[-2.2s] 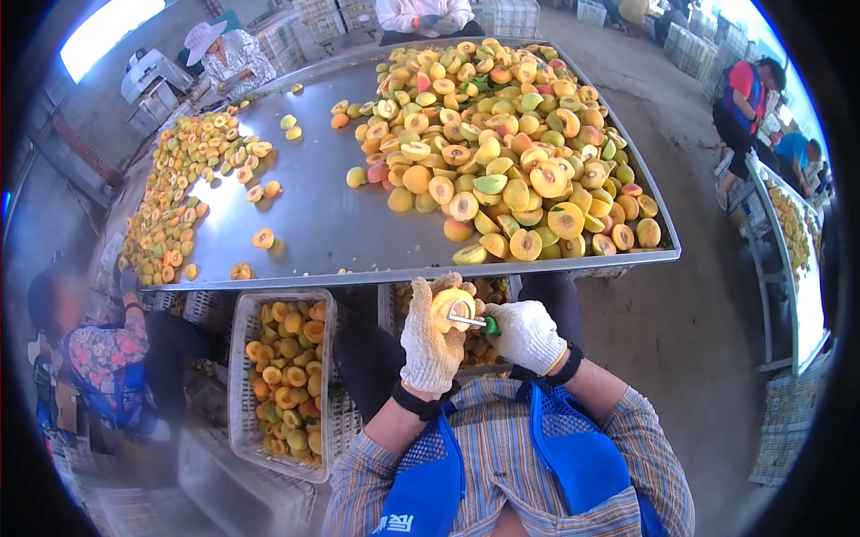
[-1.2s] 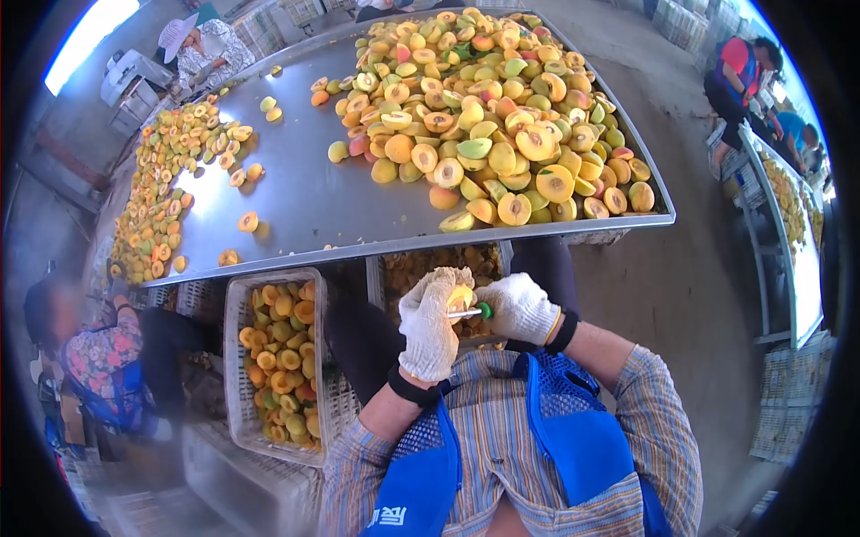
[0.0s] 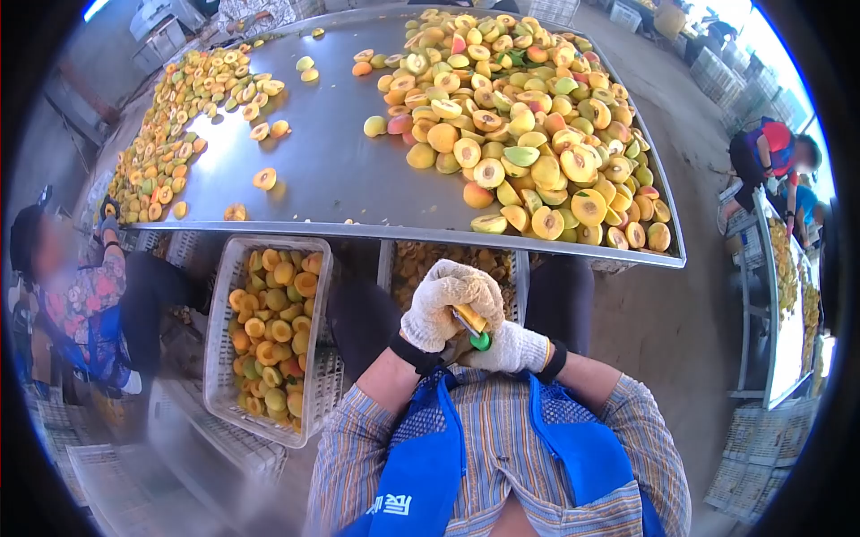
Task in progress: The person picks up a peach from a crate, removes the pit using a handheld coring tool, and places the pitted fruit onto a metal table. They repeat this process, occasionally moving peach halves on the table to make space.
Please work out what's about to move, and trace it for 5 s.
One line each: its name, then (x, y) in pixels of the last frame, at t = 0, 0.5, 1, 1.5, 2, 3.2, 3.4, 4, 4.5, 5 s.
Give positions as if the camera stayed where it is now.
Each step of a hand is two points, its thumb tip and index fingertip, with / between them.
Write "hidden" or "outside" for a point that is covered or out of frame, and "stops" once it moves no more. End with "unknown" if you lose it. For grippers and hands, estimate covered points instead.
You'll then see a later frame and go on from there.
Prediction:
green-handled coring tool: (476, 336) (471, 303) (476, 309) (471, 326) (485, 309) hidden hidden hidden (571, 261) (531, 296)
peach half: (469, 318) (334, 260) hidden hidden hidden hidden hidden hidden hidden hidden
peach half: (489, 224) (489, 224) (489, 224) (491, 212) (439, 226) hidden hidden (415, 279) (478, 252) (502, 261)
left hand: (471, 282)/(482, 309) (303, 237)/(331, 243) (432, 203)/(422, 190) (497, 221)/(486, 202) (441, 216)/(439, 195) (385, 271)/(395, 267) (385, 269)/(402, 264) (419, 273)/(415, 256) (452, 226)/(477, 222) (470, 237)/(497, 227)
right hand: (459, 365)/(449, 356) (477, 317)/(482, 310) (482, 318)/(484, 310) (486, 335)/(483, 330) (499, 322)/(497, 314) outside outside outside (565, 281)/(564, 252) (526, 309)/(531, 269)

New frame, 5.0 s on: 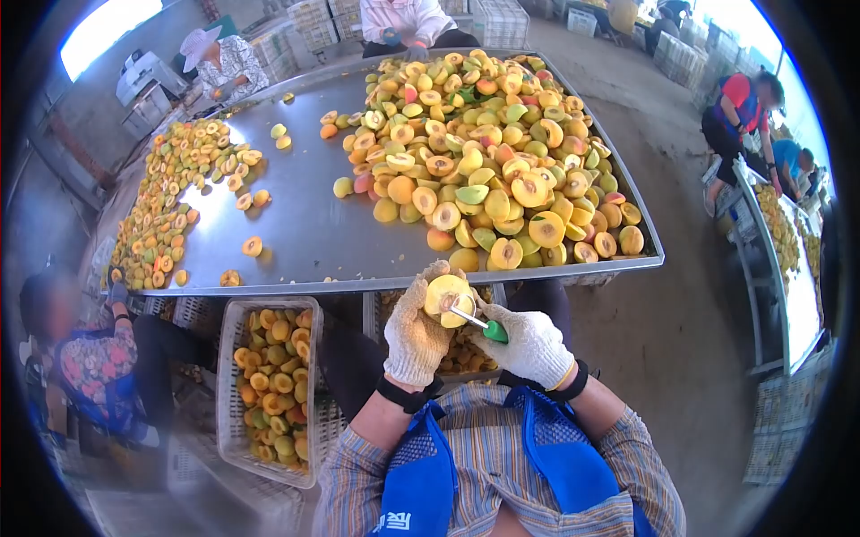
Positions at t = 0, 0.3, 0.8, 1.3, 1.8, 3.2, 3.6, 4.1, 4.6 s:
green-handled coring tool: (485, 326) (484, 324) (477, 347) (459, 341) (462, 359) (449, 360) stops
peach half: (449, 299) (455, 304) (458, 318) (479, 320) (491, 327) hidden hidden hidden hidden
left hand: (414, 283)/(442, 269) (421, 293)/(448, 273) (411, 276)/(458, 288) (437, 266)/(456, 303) (450, 282)/(472, 314) (514, 255)/(519, 236) (471, 267)/(479, 250) (551, 240)/(568, 209) (506, 260)/(503, 239)
right hand: (481, 339)/(482, 301) (482, 338)/(480, 307) (470, 368)/(468, 359) (470, 353)/(469, 350) (454, 406)/(435, 398) (465, 366)/(463, 360) (468, 371)/(464, 363) stops

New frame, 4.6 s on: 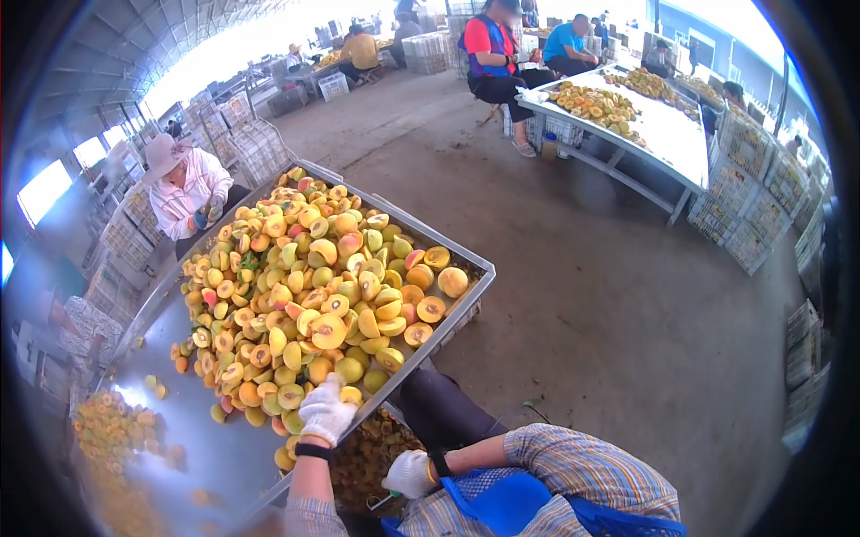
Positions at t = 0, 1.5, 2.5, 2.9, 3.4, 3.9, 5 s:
green-handled coring tool: (390, 495) (364, 475) (371, 476) (378, 485) (381, 450) (388, 435) (386, 468)
peach half: (349, 396) (325, 484) (279, 529) hidden hidden hidden hidden
peach half: hidden (296, 448) (296, 448) (296, 448) (284, 452) (270, 456) (342, 472)
left hand: (352, 402)/(338, 386) (279, 481)/(306, 463) (244, 525)/(261, 516) (270, 478)/(250, 472) (304, 440)/(287, 435) (241, 454)/(253, 439) (299, 458)/(335, 452)
right hand: (406, 492)/(400, 488) (367, 481)/(364, 471) (380, 501)/(377, 492) (388, 504)/(389, 489) (389, 469)/(391, 457) (392, 453)/(392, 441) (394, 480)/(395, 471)

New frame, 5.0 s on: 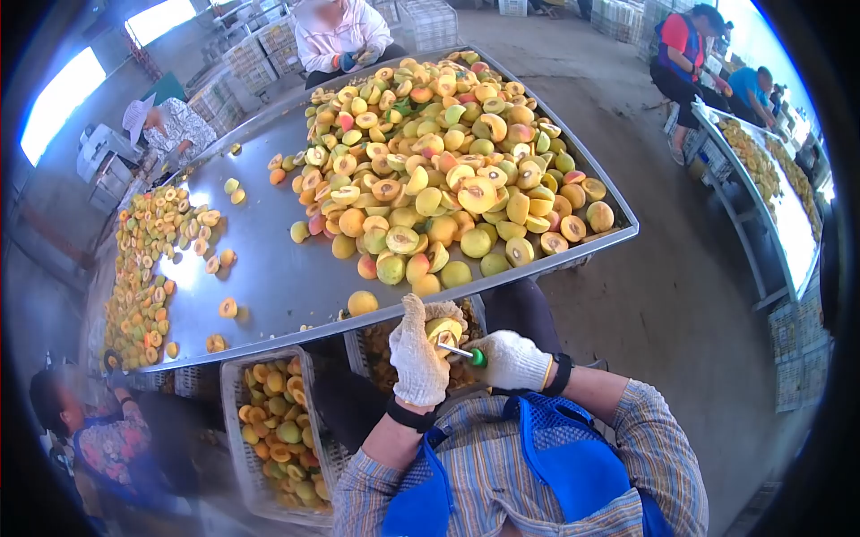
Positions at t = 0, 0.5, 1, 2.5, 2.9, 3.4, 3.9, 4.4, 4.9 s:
green-handled coring tool: (469, 354) (447, 352) (446, 373) (439, 346) (432, 353) (448, 357) (444, 373) (435, 376) (441, 386)
peach half: (445, 334) (436, 334) (438, 352) hidden hidden hidden hidden hidden hidden
peach half: (361, 303) (361, 303) (361, 303) (352, 300) (398, 337) (424, 345) (426, 353) (308, 364) hidden
left hand: (406, 299)/(446, 311) (395, 301)/(429, 300) (406, 303)/(443, 338) (334, 294)/(343, 279) (357, 332)/(392, 312) (382, 327)/(411, 322) (403, 319)/(430, 333) (274, 359)/(286, 354) (447, 282)/(420, 286)
right hand: (470, 370)/(473, 362) (457, 373)/(455, 366) (447, 408)/(441, 405) (437, 366)/(433, 340) (432, 370)/(426, 339) (452, 360)/(446, 351) (442, 383)/(452, 380) (431, 408)/(438, 400) (452, 394)/(448, 390)

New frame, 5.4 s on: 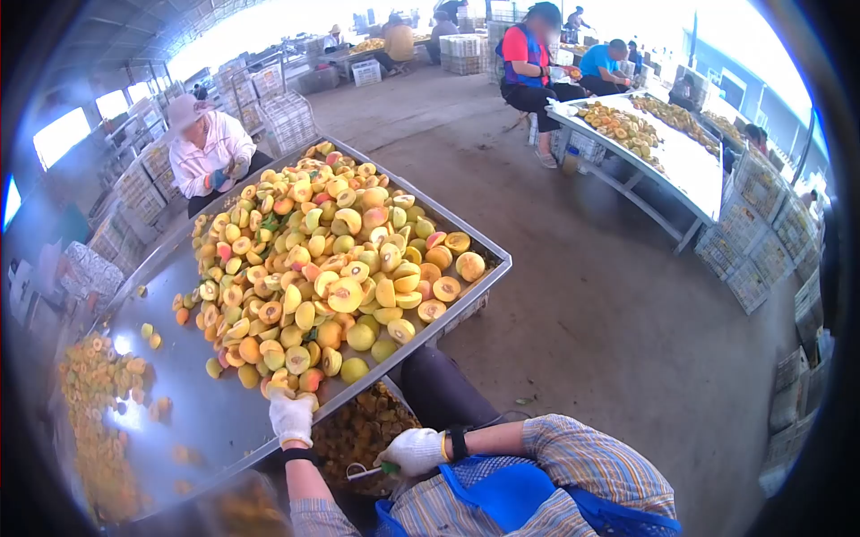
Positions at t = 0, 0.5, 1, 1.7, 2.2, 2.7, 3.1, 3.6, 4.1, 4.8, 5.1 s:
green-handled coring tool: (380, 470) (353, 447) (363, 435) (366, 450) (372, 449) (375, 458) (365, 444) (361, 455) (359, 454) (358, 475) (360, 471)
white plastic crate of peach halves: (249, 507) (249, 507) (249, 507) (249, 507) (249, 507) (249, 507) (249, 507) (249, 507) (249, 507) outside outside
peach half: (308, 400) (301, 441) (315, 442) (330, 447) (341, 447) (341, 455) (255, 492) hidden hidden hidden hidden
left hand: (310, 396)/(286, 387) (268, 439)/(285, 416) (287, 441)/(314, 429) (293, 442)/(314, 425) (309, 437)/(330, 431) (302, 424)/(340, 442) (220, 482)/(241, 476) (251, 510)/(240, 507) (245, 514)/(230, 505) outside outside
right hand: (400, 472)/(389, 467) (356, 463)/(342, 441) (359, 450)/(355, 429) (366, 463)/(361, 449) (375, 454)/(380, 449) (377, 469)/(367, 460) (369, 458)/(373, 446) (366, 469)/(377, 456) (361, 469)/(372, 454) (363, 488)/(368, 473) (364, 483)/(373, 467)

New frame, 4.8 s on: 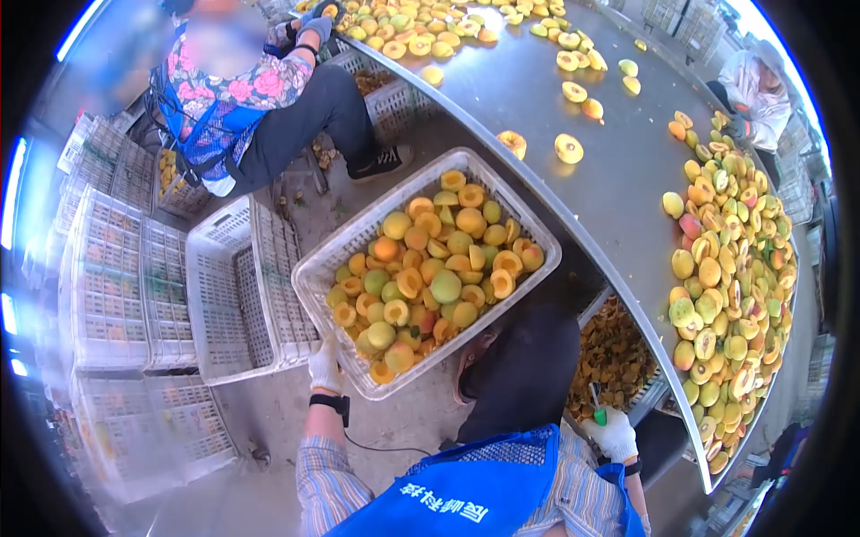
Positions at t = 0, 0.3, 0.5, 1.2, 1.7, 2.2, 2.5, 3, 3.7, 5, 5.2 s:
green-handled coring tool: (598, 411) (596, 406) (597, 404) (589, 396) (586, 393) (596, 389) (603, 390) (636, 437) (656, 465) (649, 457) (649, 452)
white plastic crate of peach halves: (425, 274) (428, 273) (428, 270) (436, 269) (439, 265) (456, 256) (458, 263) (576, 320) stops
left hand: (323, 332)/(334, 333) (325, 319)/(332, 324) (334, 319)/(336, 327) (341, 316)/(343, 324) (342, 317)/(346, 328) (349, 312)/(355, 321) (345, 315)/(344, 318) (399, 287)/(371, 275) (683, 374)/(693, 348) (696, 424)/(697, 435) (716, 429)/(703, 443)
right hand: (587, 422)/(595, 417) (588, 418)/(598, 417) (587, 413)/(594, 419) (583, 406)/(588, 410) (578, 400)/(585, 400) (588, 399)/(596, 400) (596, 399)/(602, 400) (634, 451)/(639, 428) (648, 480)/(662, 452) (637, 469)/(644, 450) (636, 465)/(639, 450)

